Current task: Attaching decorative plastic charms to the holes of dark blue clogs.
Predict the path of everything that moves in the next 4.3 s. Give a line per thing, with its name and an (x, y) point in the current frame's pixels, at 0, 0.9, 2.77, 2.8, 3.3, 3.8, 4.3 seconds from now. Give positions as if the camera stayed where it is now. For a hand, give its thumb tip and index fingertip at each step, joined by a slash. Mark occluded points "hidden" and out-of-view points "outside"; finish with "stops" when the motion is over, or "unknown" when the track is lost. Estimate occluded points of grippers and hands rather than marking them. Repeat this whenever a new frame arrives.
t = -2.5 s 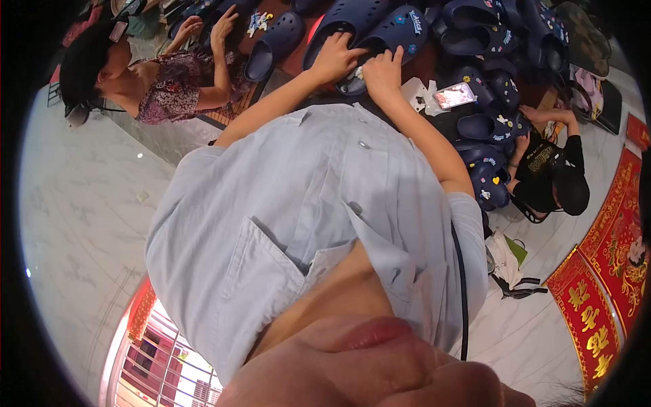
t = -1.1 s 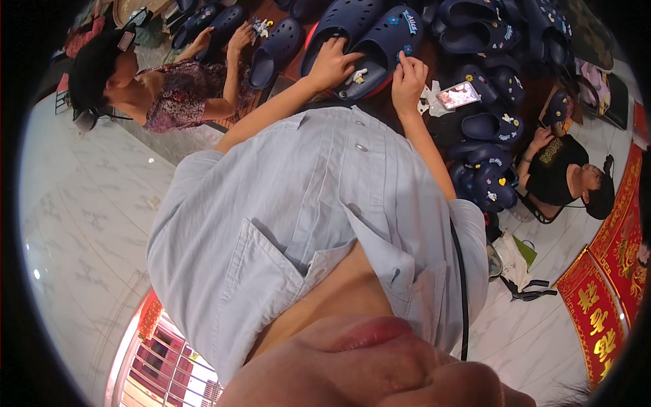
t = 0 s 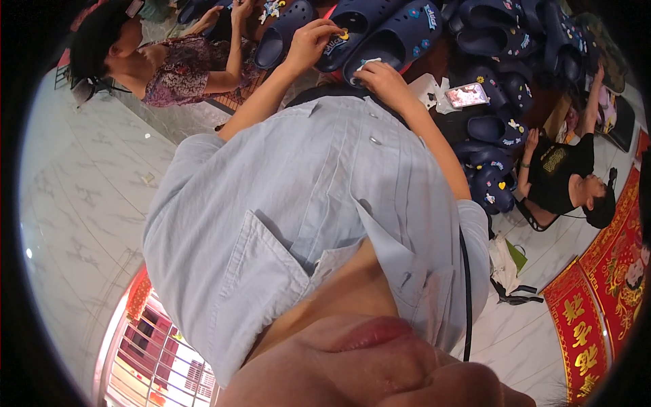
light blue lettering charm: hidden hidden (332, 42) (332, 42) (335, 40) (338, 10) outside
left hand: (331, 35)/(341, 30) (340, 37)/(350, 30) (314, 48)/(321, 37) (311, 49)/(317, 37) (332, 48)/(329, 43) (335, 17)/(332, 10) outside
right hand: (365, 84)/(359, 77) (368, 74)/(365, 63) (438, 72)/(437, 64) (436, 76)/(434, 68) (426, 66)/(422, 59) (415, 56)/(421, 46) (407, 53)/(420, 37)

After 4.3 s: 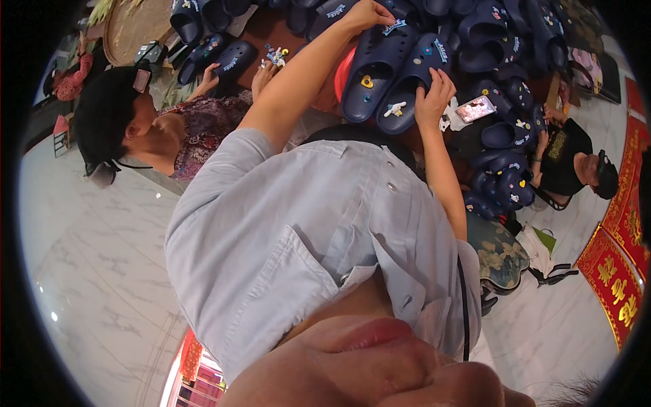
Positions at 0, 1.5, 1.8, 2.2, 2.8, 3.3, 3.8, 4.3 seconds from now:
left hand: (392, 25)/(392, 23) (390, 23)/(387, 19) (391, 23)/(386, 18) (390, 22)/(382, 20) (394, 24)/(391, 8) (392, 22)/(386, 11) (395, 29)/(396, 15) (402, 28)/(395, 13)
right hand: (421, 87)/(432, 71) (416, 83)/(428, 67) (412, 82)/(422, 64) (407, 76)/(412, 61) (408, 78)/(412, 62) (411, 78)/(414, 61) (415, 78)/(416, 60) (419, 81)/(420, 62)

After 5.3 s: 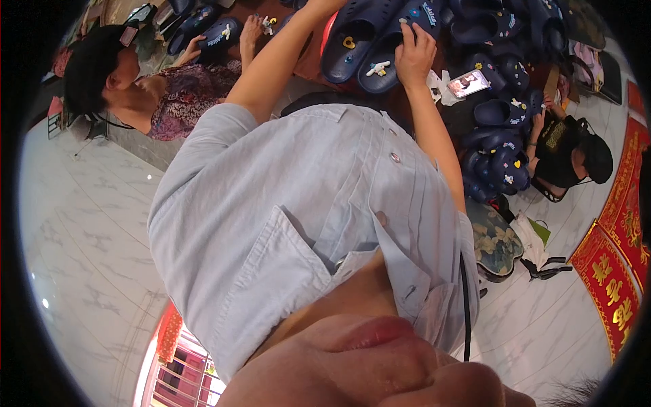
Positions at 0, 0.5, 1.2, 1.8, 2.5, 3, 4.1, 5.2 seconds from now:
small pink and blue charm: (349, 59) (352, 31) (355, 1) (355, 3) (361, 5) (360, 3) outside hidden
left hand: outside (344, 66)/(355, 55) (350, 3)/(351, 2) (355, 5)/outside (357, 10)/(354, 7) (355, 4)/(352, 2) (355, 3)/(349, 3) (353, 14)/(359, 9)

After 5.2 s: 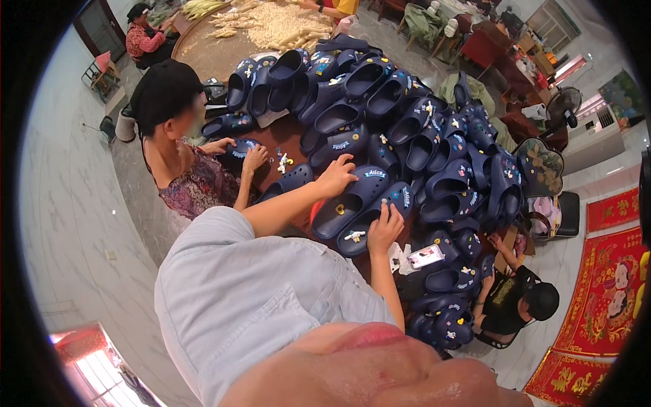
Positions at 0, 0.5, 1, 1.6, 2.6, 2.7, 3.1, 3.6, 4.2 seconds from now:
yellow heart charm: (341, 210) (341, 210) (341, 210) (341, 208) (339, 191) (339, 189) (338, 183) (348, 182) (351, 182)
left hand: (350, 183)/(356, 180) (355, 187)/(353, 182) (338, 183)/(347, 176) (334, 221)/(344, 214) (335, 219)/(338, 217) (336, 219)/(340, 216) (335, 182)/(335, 180) (348, 178)/(347, 177) (347, 191)/(347, 181)

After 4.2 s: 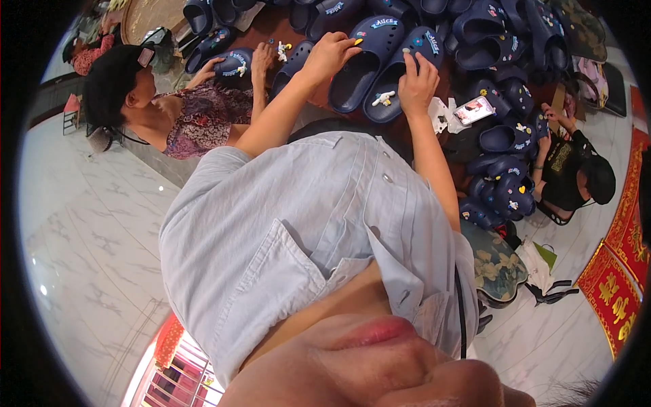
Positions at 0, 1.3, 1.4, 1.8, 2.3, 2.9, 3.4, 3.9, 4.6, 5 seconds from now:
small round charm: hidden hidden hidden hidden hidden hidden hidden (382, 75) (405, 61) (400, 41)
left hand: (358, 53)/(355, 42) (354, 51)/(353, 44) (357, 52)/(355, 45) (356, 58)/(354, 44) (338, 81)/(344, 68) (349, 76)/(350, 67) (373, 67)/(373, 65) (381, 74)/(379, 74) (379, 72)/(376, 66) (390, 61)/(385, 59)
right hand: (408, 74)/(407, 54) (406, 73)/(404, 54) (407, 74)/(406, 54) (407, 74)/(406, 54) (408, 73)/(406, 53) (410, 75)/(407, 54) (387, 72)/(389, 57) (384, 83)/(385, 71) (404, 68)/(408, 65) (400, 45)/(406, 45)

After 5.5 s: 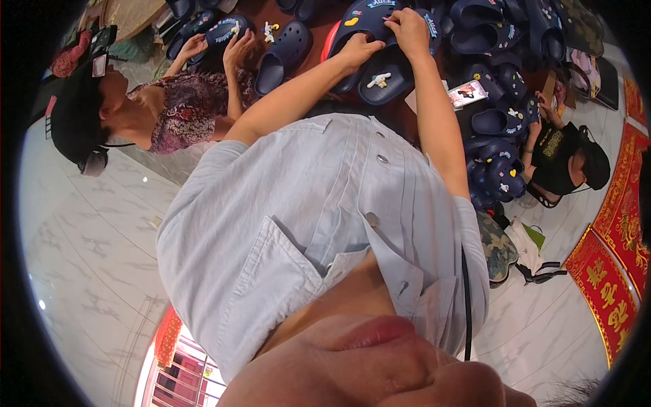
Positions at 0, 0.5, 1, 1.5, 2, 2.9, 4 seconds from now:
white cartoon charm: (379, 80) (379, 80) (379, 80) (379, 80) (377, 91) (423, 83) hidden
left hand: (386, 45)/(382, 43) (384, 47)/(384, 44) (384, 45)/(383, 45) (384, 45)/(383, 47) (349, 54)/(357, 45) (315, 37)/(321, 32) (371, 67)/(387, 57)
right hand: (386, 22)/(392, 20) (389, 27)/(388, 24) (387, 29)/(388, 27) (401, 76)/(396, 67) (381, 92)/(381, 84) (423, 84)/(430, 83) (366, 91)/(361, 82)

